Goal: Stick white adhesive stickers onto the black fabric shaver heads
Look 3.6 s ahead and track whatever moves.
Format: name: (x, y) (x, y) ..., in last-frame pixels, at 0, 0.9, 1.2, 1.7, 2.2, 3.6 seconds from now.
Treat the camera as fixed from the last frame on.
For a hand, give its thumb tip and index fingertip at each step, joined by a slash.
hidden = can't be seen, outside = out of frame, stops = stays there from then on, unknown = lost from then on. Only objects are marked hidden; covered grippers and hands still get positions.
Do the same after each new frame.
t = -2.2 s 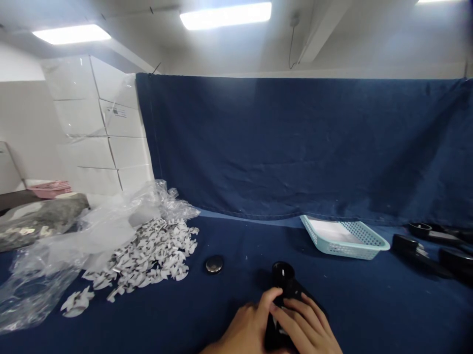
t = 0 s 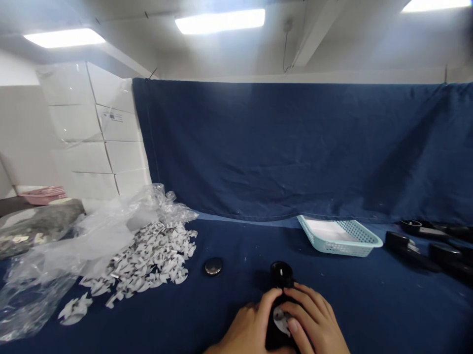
right hand: (289, 321)/(283, 308) (285, 331)/(279, 310) (288, 326)/(283, 308) (288, 333)/(284, 324) (287, 324)/(279, 306) (280, 338)/(275, 307)

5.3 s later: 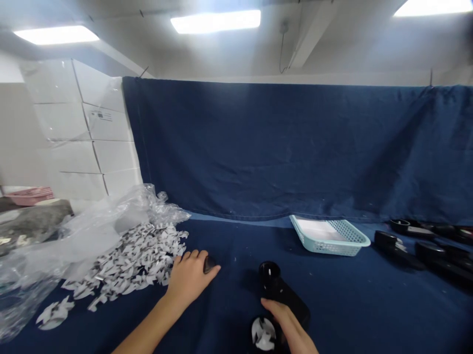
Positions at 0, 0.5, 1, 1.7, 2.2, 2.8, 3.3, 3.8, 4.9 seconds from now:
black fabric shaver: hidden (266, 344) (272, 341) (272, 339) (266, 326) (283, 321) (287, 326) (283, 328) (285, 306)
round metal mesh cap: (208, 265) (255, 334) (264, 329) (264, 323) (256, 300) (262, 316) (257, 315) (252, 313) (267, 280)
left hand: (219, 265)/(209, 263) outside/(274, 315) outside/(280, 312) outside/(270, 299) (258, 321)/(259, 284) (265, 347)/(259, 288) (270, 350)/(267, 293) (267, 345)/(265, 293) (273, 288)/(266, 256)

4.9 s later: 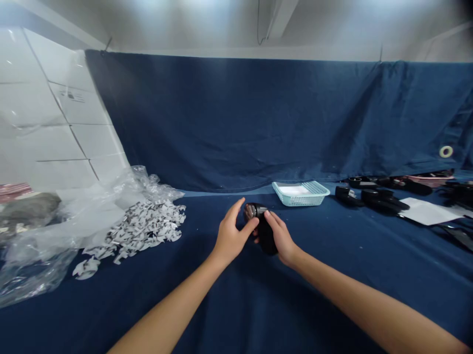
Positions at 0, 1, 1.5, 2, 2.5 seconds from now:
black fabric shaver: (264, 229) (263, 193) (262, 193) (260, 194) (258, 205)
round metal mesh cap: (250, 211) (248, 183) (246, 183) stops
left hand: (255, 219)/(249, 203) (251, 182)/(242, 173) (250, 181)/(240, 170) (253, 189)/(245, 175) (260, 196)/(254, 170)
right hand: (265, 212)/(258, 213) (258, 181)/(257, 181) (256, 181)/(254, 181) (256, 181)/(252, 185) (250, 186)/(242, 203)

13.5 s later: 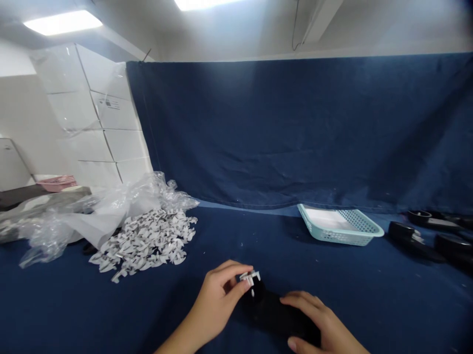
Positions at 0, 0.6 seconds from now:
left hand: (248, 281)/(256, 272) (245, 286)/(259, 283)

